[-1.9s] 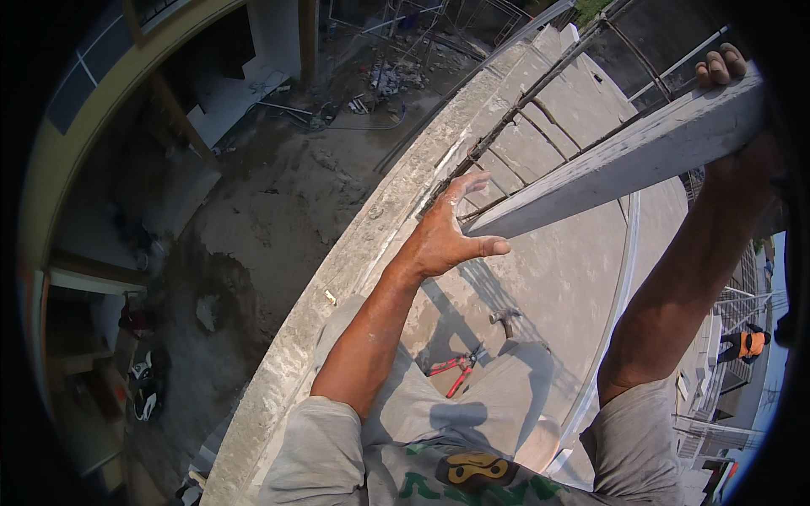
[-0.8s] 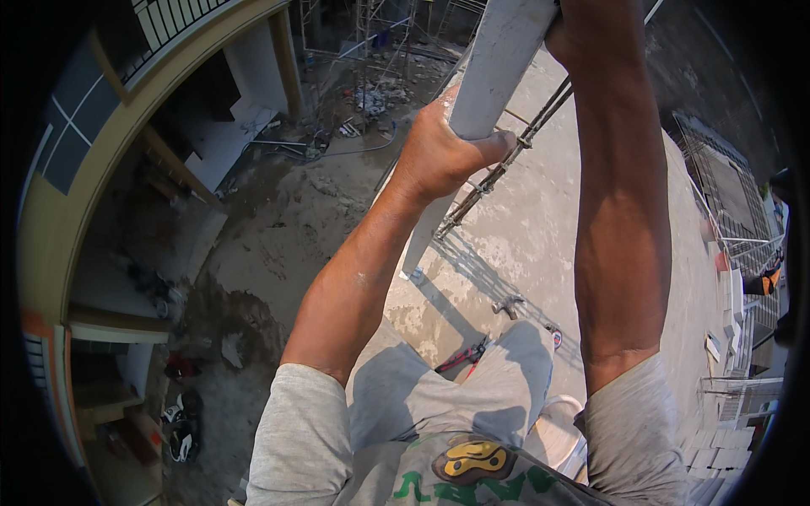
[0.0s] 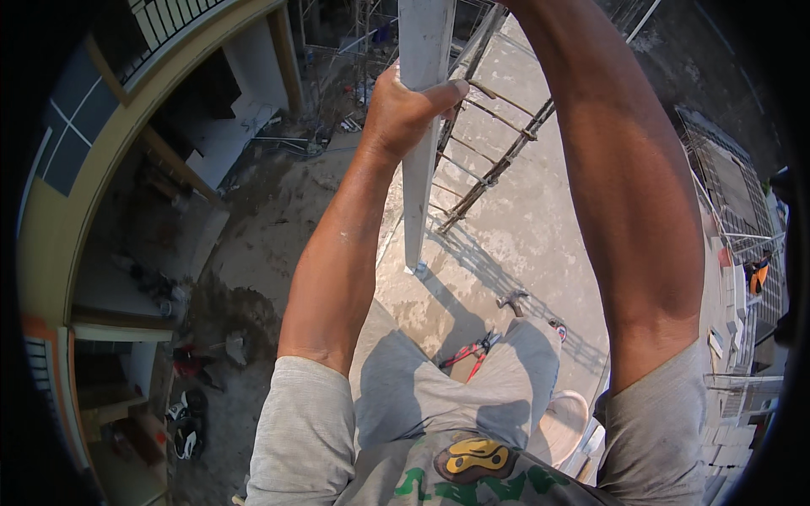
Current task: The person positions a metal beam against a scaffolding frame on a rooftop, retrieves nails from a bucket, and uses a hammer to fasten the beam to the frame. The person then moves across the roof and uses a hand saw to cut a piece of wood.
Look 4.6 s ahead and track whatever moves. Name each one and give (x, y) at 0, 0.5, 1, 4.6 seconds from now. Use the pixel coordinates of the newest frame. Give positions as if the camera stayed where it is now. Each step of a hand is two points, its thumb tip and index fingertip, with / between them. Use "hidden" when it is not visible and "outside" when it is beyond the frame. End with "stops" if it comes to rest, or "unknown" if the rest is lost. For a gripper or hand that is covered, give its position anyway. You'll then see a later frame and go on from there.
long grey metal beam: (424, 63) (523, 72) (540, 99) (567, 124)
left hand: (468, 96)/(451, 81) (530, 160)/(504, 105) (534, 184)/(512, 126) (475, 229)/(449, 195)

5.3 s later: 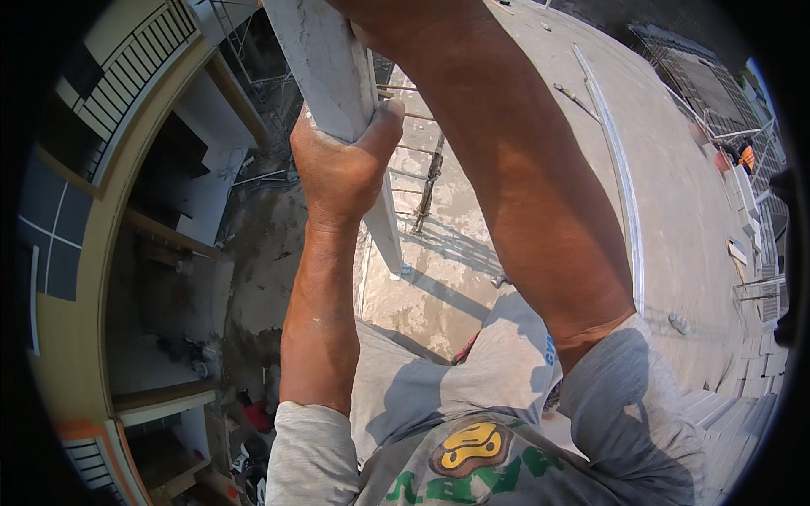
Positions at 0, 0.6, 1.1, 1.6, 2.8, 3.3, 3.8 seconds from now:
long grey metal beam: (335, 89) (278, 122) (331, 162) (346, 174) hidden hidden (355, 229)
pale pink plastic bucket of nails: (572, 394) (572, 394) (572, 394) (573, 390) (566, 233) stops
left hand: (394, 110)/(370, 93) (323, 120)/(322, 120) (335, 118)/(331, 122) (325, 114)/(320, 116) unknown

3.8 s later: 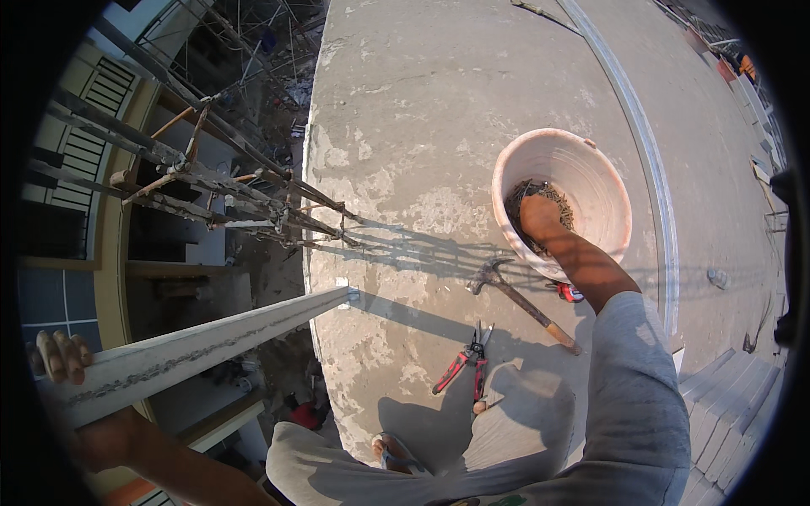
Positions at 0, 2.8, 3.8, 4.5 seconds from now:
long grey metal beam: (190, 352) (127, 341) (100, 336) (180, 330)
small metal nail: hidden (408, 288) (435, 254) (358, 271)
right hand: (527, 213)/(527, 213) (410, 294)/(409, 292) (432, 265)/(429, 261) (356, 275)/(360, 277)

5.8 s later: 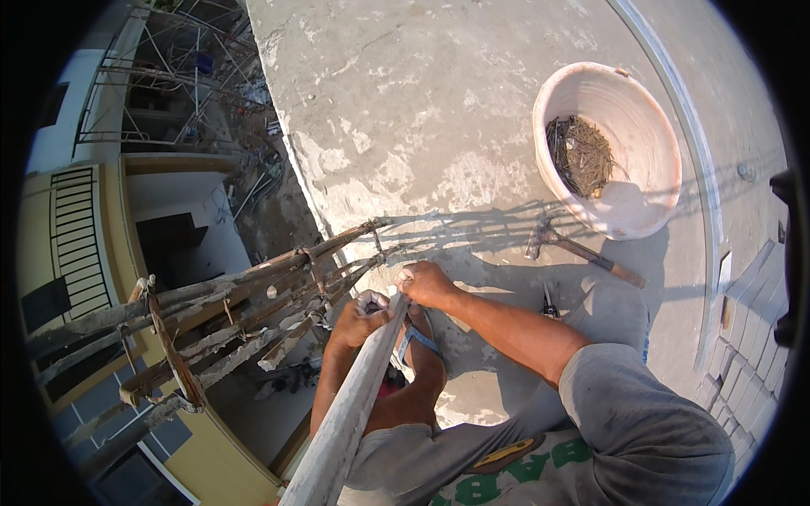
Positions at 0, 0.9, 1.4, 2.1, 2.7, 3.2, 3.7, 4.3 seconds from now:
claw hammer with wooden handle: (585, 253) (585, 253) (585, 253) (586, 259) (509, 265) (431, 300) (435, 286) (429, 286)
small metal nail: (404, 280) (393, 283) (389, 291) hidden hidden hidden hidden hidden
left hand: (393, 313)/(386, 308) (392, 297)/(387, 291) (390, 295)/(388, 294) (388, 297)/(387, 306) (389, 295)/(385, 299) (382, 293)/(383, 296) (389, 295)/(384, 299) (388, 295)/(380, 293)
right hand: (400, 282)/(402, 283) (393, 288)/(396, 282) (397, 289)/(409, 282) (555, 254)/(557, 235) (498, 274)/(492, 247) (443, 314)/(451, 300) (440, 297)/(450, 286) (434, 297)/(443, 285)

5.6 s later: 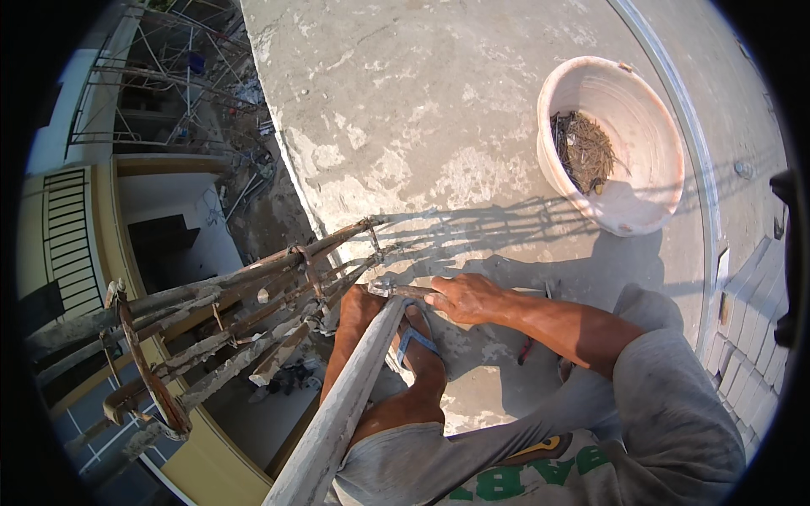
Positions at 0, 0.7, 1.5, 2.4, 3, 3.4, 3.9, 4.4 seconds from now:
long grey metal beam: (340, 407) (341, 409) (333, 404) (337, 408) (310, 451) (288, 479) (291, 496) outside
claw hammer with wooden handle: (421, 292) (406, 301) (435, 282) (493, 263) (493, 263) (493, 263) (476, 251) (458, 279)
left hand: (387, 290)/(385, 284) (386, 294)/(383, 289) (385, 293)/(376, 296) (392, 293)/(378, 287) (284, 378)/(299, 337) unknown
right hand: (430, 302)/(440, 294) (421, 308)/(430, 298) (441, 290)/(453, 285) (337, 505)/(287, 451) (338, 482)/(295, 444) (332, 475)/(290, 441) (486, 272)/(484, 248) (475, 300)/(478, 281)

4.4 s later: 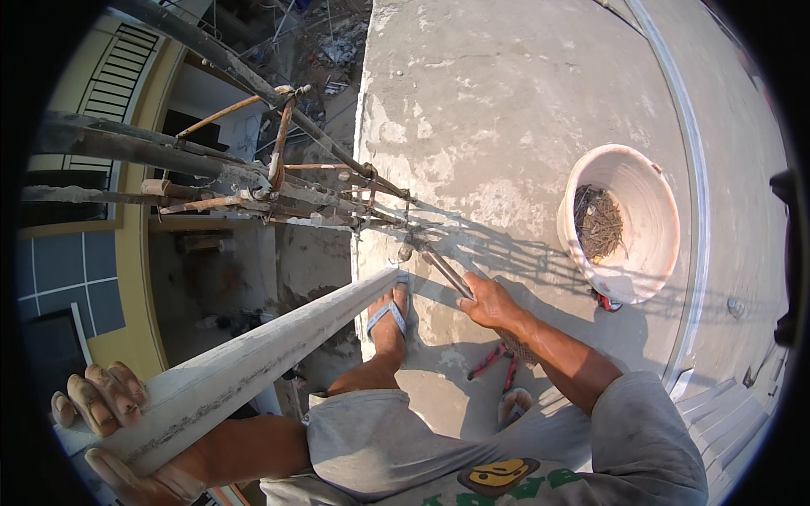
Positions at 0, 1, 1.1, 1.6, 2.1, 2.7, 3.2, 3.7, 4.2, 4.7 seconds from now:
claw hammer with wooden handle: (453, 277) (430, 273) (431, 273) (428, 271) (426, 270) (421, 266) (415, 263) (419, 268) (414, 261) (420, 273)
right hand: (459, 302)/(468, 289) (436, 286)/(449, 281) (437, 287)/(452, 283) (435, 286)/(448, 280) (434, 283)/(447, 276) (435, 283)/(448, 276) (430, 279)/(441, 270) (433, 280)/(446, 273) (430, 275)/(441, 268) (433, 285)/(447, 278)

